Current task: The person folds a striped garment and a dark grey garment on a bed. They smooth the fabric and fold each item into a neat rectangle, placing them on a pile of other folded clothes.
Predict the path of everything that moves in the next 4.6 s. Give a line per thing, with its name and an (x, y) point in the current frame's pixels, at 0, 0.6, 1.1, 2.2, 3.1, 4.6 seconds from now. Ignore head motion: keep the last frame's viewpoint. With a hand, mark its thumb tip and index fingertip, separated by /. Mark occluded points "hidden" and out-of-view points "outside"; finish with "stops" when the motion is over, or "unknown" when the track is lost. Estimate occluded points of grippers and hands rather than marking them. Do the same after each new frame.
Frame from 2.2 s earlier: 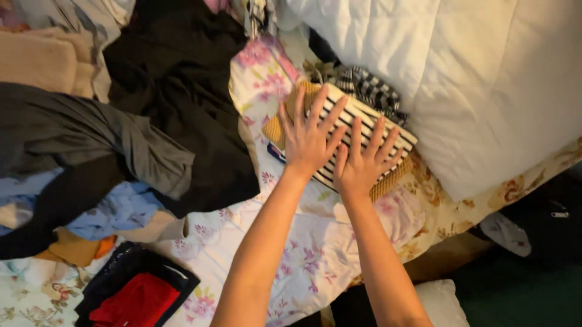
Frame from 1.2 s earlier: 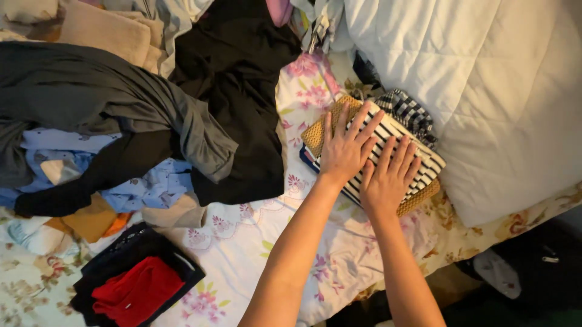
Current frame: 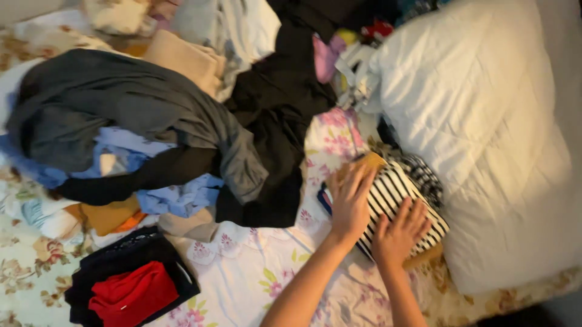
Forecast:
dark grey garment: (132, 98) (132, 98) (116, 83) outside hidden outside
left hand: (368, 185)/(376, 166) (245, 162)/(247, 154) (235, 179)/(239, 165) outside outside outside
right hand: (382, 213)/(407, 198) (264, 157)/(268, 144) (248, 166)/(250, 165) unknown

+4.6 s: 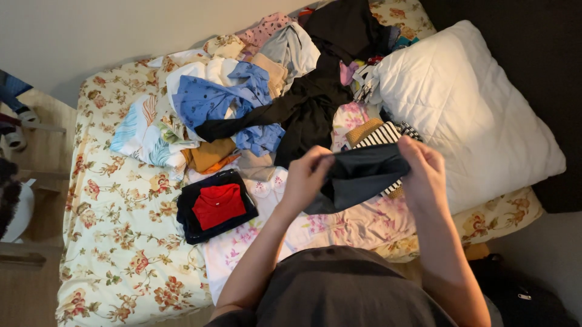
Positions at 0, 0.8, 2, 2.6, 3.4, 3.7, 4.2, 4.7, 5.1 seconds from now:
dark grey garment: (359, 177) (330, 195) (363, 171) (338, 196) (347, 189) (349, 183) (361, 158) (337, 185) (363, 178)
left hand: (332, 161)/(336, 159) (330, 147)/(315, 136) (364, 186)/(353, 173) (346, 144)/(346, 154) (352, 167)/(346, 162) (353, 152)/(318, 121) (346, 164)/(335, 167) (311, 132)/(304, 133) (358, 189)/(346, 163)
right hand: (407, 137)/(398, 148) (341, 164)/(348, 176) (384, 159)/(385, 133) (336, 196)/(354, 182) (336, 190)/(348, 165) (359, 160)/(364, 168) (382, 145)/(374, 146) (375, 154)/(377, 154) (381, 138)/(379, 131)

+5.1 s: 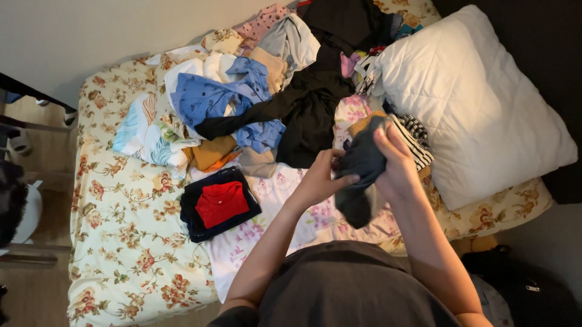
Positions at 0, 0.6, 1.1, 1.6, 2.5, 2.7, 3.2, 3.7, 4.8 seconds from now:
dark grey garment: (361, 171) (348, 181) (346, 169) (347, 179) (343, 160) (344, 158) (354, 174) (334, 169) (322, 163)
left hand: (356, 183)/(344, 157) (347, 149)/(346, 146) (338, 144)/(330, 149) (353, 157)/(355, 155) (304, 137)/(307, 139) (305, 138)/(285, 125) (357, 165)/(356, 161) (337, 130)/(340, 136) (298, 133)/(293, 128)
right hand: (377, 129)/(376, 122) (355, 162)/(380, 149) (359, 148)/(362, 156) (378, 143)/(369, 148) (409, 126)/(425, 115) (405, 126)/(411, 119) (393, 142)/(388, 126) (352, 180)/(346, 168) (382, 164)/(375, 151)

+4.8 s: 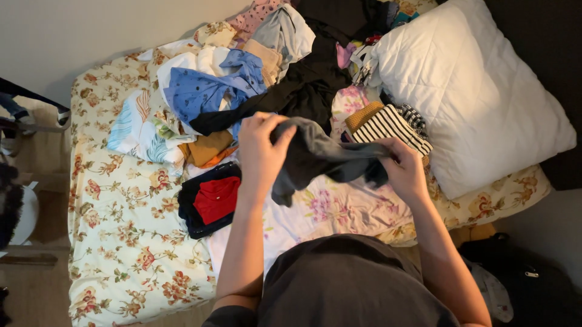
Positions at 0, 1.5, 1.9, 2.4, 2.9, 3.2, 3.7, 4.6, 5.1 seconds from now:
dark grey garment: (320, 159) (337, 186) (303, 168) (297, 151) (338, 154) (344, 152) (315, 162) (340, 153) (348, 162)
left hand: (295, 129)/(290, 124) (336, 140)/(336, 136) (213, 116)/(210, 115) (161, 130)/(165, 121) (361, 176)/(346, 125) (346, 129)/(347, 120) (306, 122)/(313, 118) (211, 132)/(219, 135) (225, 135)/(223, 149)
right hand: (381, 159)/(374, 146) (343, 177)/(349, 169) (378, 181)/(376, 169) (442, 141)/(433, 122) (365, 136)/(364, 117) (352, 164)/(367, 136) (331, 193)/(337, 183) (441, 117)/(449, 108) (444, 119)/(458, 114)

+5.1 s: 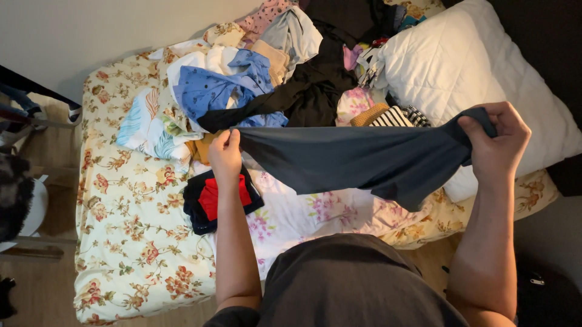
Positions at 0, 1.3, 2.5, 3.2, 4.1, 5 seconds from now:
dark grey garment: (359, 162) (328, 150) (317, 194) (317, 196) (324, 198) (325, 183)
left hand: (235, 132)/(233, 146) (223, 132)/(222, 128) (264, 202)/(260, 196) (254, 212)/(249, 218) (351, 191)/(350, 192) (363, 193)/(362, 191)
right hand: (460, 119)/(475, 114) (431, 130)/(431, 118) (350, 206)/(352, 192) (329, 212)/(331, 199) (387, 223)/(393, 222) (361, 196)/(377, 181)

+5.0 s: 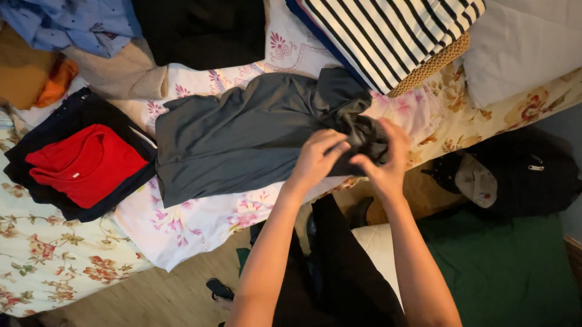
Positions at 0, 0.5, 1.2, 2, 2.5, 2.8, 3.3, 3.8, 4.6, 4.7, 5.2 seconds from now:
dark grey garment: (268, 136) (288, 163) outside outside (209, 209) (264, 107) (258, 108) (257, 98) (266, 99) (269, 98) (273, 92)
left hand: (350, 146)/(348, 138) (299, 226)/(296, 217) outside unknown
right hand: (346, 160)/(381, 119) (402, 188)/(400, 181) unknown

